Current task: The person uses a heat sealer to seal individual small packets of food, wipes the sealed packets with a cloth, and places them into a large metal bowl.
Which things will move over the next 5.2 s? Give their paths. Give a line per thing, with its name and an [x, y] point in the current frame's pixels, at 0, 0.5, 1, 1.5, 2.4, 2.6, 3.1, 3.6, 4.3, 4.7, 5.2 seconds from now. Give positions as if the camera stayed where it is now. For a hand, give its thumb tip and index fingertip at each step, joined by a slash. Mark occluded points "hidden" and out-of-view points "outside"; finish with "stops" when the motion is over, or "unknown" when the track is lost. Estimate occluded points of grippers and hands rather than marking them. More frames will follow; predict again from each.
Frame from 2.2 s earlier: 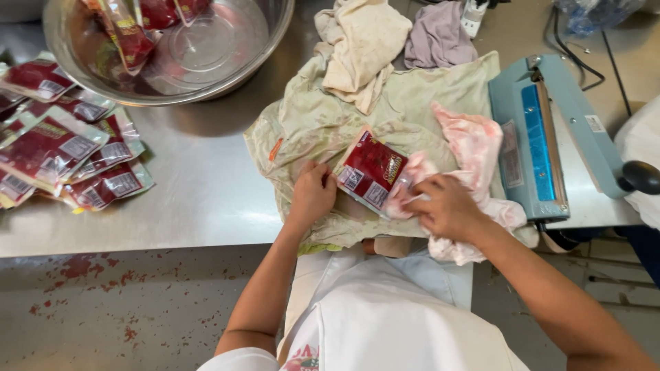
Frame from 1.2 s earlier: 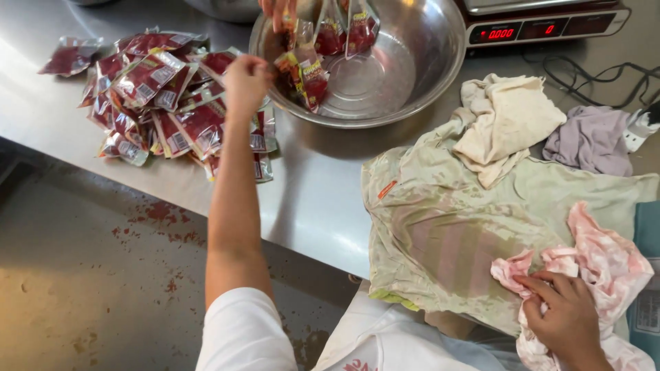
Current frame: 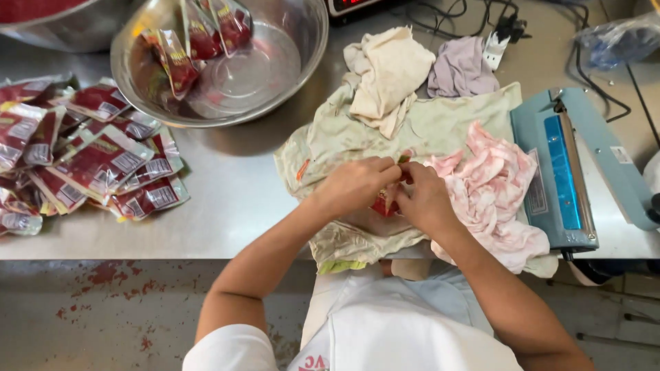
red food packet: [390, 194] [403, 200] [394, 193] [393, 200] hidden hidden [382, 199] [385, 193] [368, 202] [386, 198] [380, 192]
pink stained cloth: [490, 196] [490, 196] [490, 196] [490, 196] [412, 203] [426, 214] [435, 220] [466, 213] [431, 219] [464, 210] [471, 183]
left hand: [382, 179]/[392, 180] [394, 194]/[392, 183] [362, 174]/[366, 176] [360, 182]/[360, 181] [365, 186]/[367, 188] [368, 189]/[367, 196] [377, 190]/[383, 193] [355, 183]/[363, 184] [359, 188]/[365, 192] [358, 188]/[364, 190] [349, 180]/[353, 182]
right hand: [396, 189]/[398, 174] [412, 200]/[418, 200] [435, 193]/[439, 195] [431, 192]/[434, 194] [366, 221]/[355, 162] [381, 204]/[383, 190] [410, 203]/[411, 193] [469, 191]/[472, 167] [406, 189]/[405, 183] [471, 177]/[467, 161] [416, 175]/[417, 163]

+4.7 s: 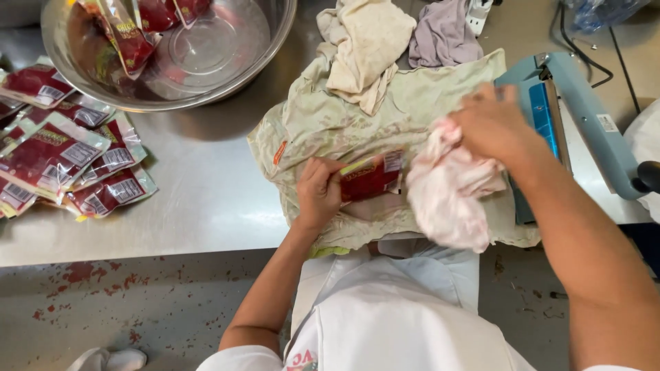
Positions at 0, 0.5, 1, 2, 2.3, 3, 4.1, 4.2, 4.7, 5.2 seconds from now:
red food packet: [371, 176] [364, 170] [372, 168] [361, 179] [372, 161] [547, 228] [530, 137] [531, 137] [529, 133] [529, 129]
pink stained cloth: [452, 185] [463, 159] stops
left hand: [340, 167]/[347, 168] [331, 158]/[336, 161] [333, 152]/[340, 165] [333, 166]/[336, 182] [326, 150]/[312, 127] [521, 225]/[525, 222] [552, 130]/[494, 129] [555, 131]/[495, 129] [541, 125]/[500, 124] [551, 106]/[511, 114]
right hand: [457, 150]/[454, 133] [402, 149]/[402, 136] [403, 152]/[396, 158] [367, 161]/[377, 169] [391, 145]/[398, 158] [606, 220]/[596, 232] [561, 107]/[547, 112] [565, 107]/[552, 110] [610, 156]/[621, 132] [585, 184]/[593, 161]

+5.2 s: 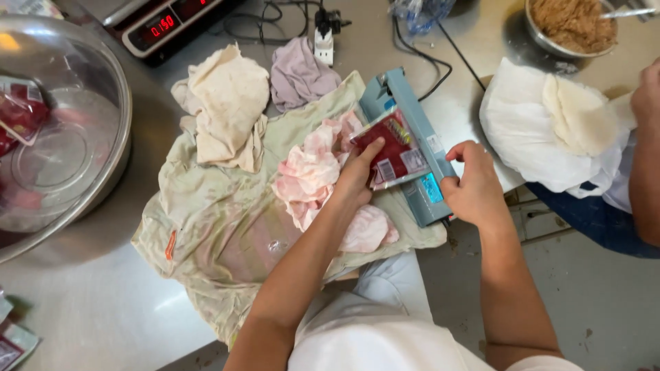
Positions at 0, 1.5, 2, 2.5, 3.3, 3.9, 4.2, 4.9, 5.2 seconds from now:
red food packet: [392, 150] [391, 156] [392, 155] [383, 167] [256, 246] [240, 268] [234, 277] [237, 267] [238, 263]
pink stained cloth: [322, 177] [322, 177] [322, 177] [322, 177] [336, 188] [296, 230] [300, 224] [304, 231] [307, 214]
left hand: [395, 131]/[376, 138] [390, 160]/[376, 151] [390, 156]/[377, 150] [373, 174]/[359, 158] [272, 247]/[258, 220] [227, 283]/[224, 287] [222, 285]/[222, 287] stops
right hand: [455, 183]/[452, 161] [453, 182]/[451, 168] [454, 183]/[451, 172] [462, 162]/[465, 132] [306, 199]/[292, 173] [234, 285]/[218, 269] [233, 260]/[215, 253] [244, 289]/[204, 271] [249, 245]/[220, 235]

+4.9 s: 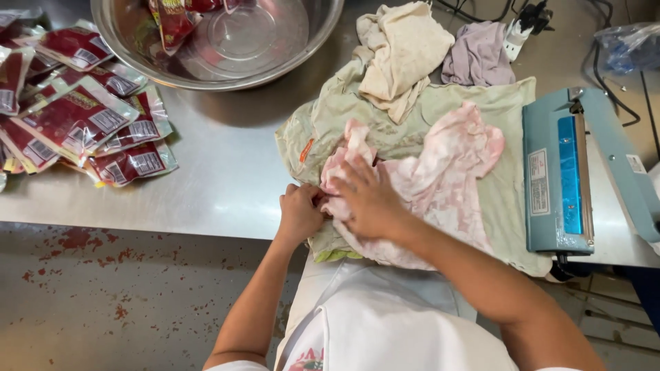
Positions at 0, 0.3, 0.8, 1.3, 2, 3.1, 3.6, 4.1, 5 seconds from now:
red food packet: [344, 191] [347, 188] [370, 184] [368, 175] [368, 181] [369, 183] [369, 182] [369, 183] [356, 164]
pink stained cloth: [423, 191] [424, 179] [472, 177] [490, 178] [490, 189] [483, 192] [483, 189] [482, 188] [444, 186]
left hand: [324, 202]/[322, 202] [325, 199]/[322, 203] [328, 198]/[325, 195] [387, 208]/[383, 205] [388, 209]/[382, 209] [388, 203]/[384, 208] [393, 215]/[385, 211] [384, 231]/[382, 234] [324, 196]/[320, 197]
right hand: [350, 211]/[331, 177] [365, 178]/[345, 157] [446, 203]/[426, 183] [431, 186]/[442, 148] [434, 180]/[445, 161] [410, 223]/[401, 205] [412, 218]/[410, 212] [411, 208]/[400, 197] [342, 190]/[334, 172]

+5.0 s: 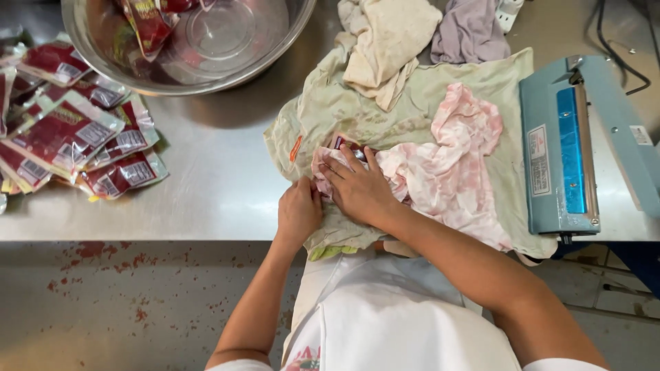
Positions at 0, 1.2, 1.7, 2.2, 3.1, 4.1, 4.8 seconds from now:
red food packet: [346, 157] [363, 181] [333, 202] outside hidden hidden hidden
red food packet: [147, 28] [147, 28] [147, 28] [147, 28] [147, 3] [410, 199] [416, 202]
pink stained cloth: [438, 173] [487, 182] [481, 186] [473, 176] [486, 157] [505, 158] [505, 158]
left hand: [317, 192]/[312, 194] [317, 191]/[312, 190] [303, 189]/[305, 188] outside outside [415, 194]/[420, 201] [413, 203]/[418, 204]
right hand: [333, 186]/[323, 168] [421, 196]/[411, 181] [421, 196]/[411, 180] [420, 194]/[408, 175] [463, 157]/[453, 146] [412, 186]/[415, 170] [425, 189]/[424, 187]

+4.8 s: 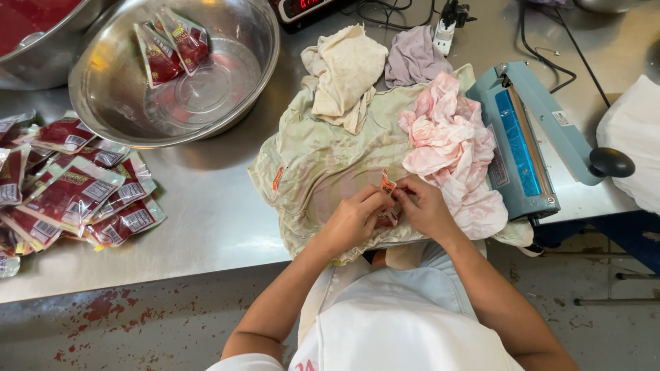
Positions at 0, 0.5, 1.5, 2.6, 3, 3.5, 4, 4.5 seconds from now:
red food packet: [389, 205] [393, 192] [384, 192] [370, 192] [365, 193] [371, 192] [378, 191] [385, 191]
pink stained cloth: [452, 155] [452, 155] [448, 143] [399, 195] [408, 193] [389, 186] [410, 201] [444, 163]
left hand: [383, 204]/[387, 204] [356, 185]/[358, 184] [348, 186]/[351, 183] [366, 192]/[355, 194] [366, 182]/[362, 184] [359, 188]/[353, 191] stops
right hand: [394, 192]/[394, 190] [437, 175]/[430, 179] [434, 165]/[435, 153] [373, 198]/[380, 182] [408, 189]/[415, 173] [370, 214]/[358, 147] [396, 192]/[400, 179] [457, 126]/[472, 109]

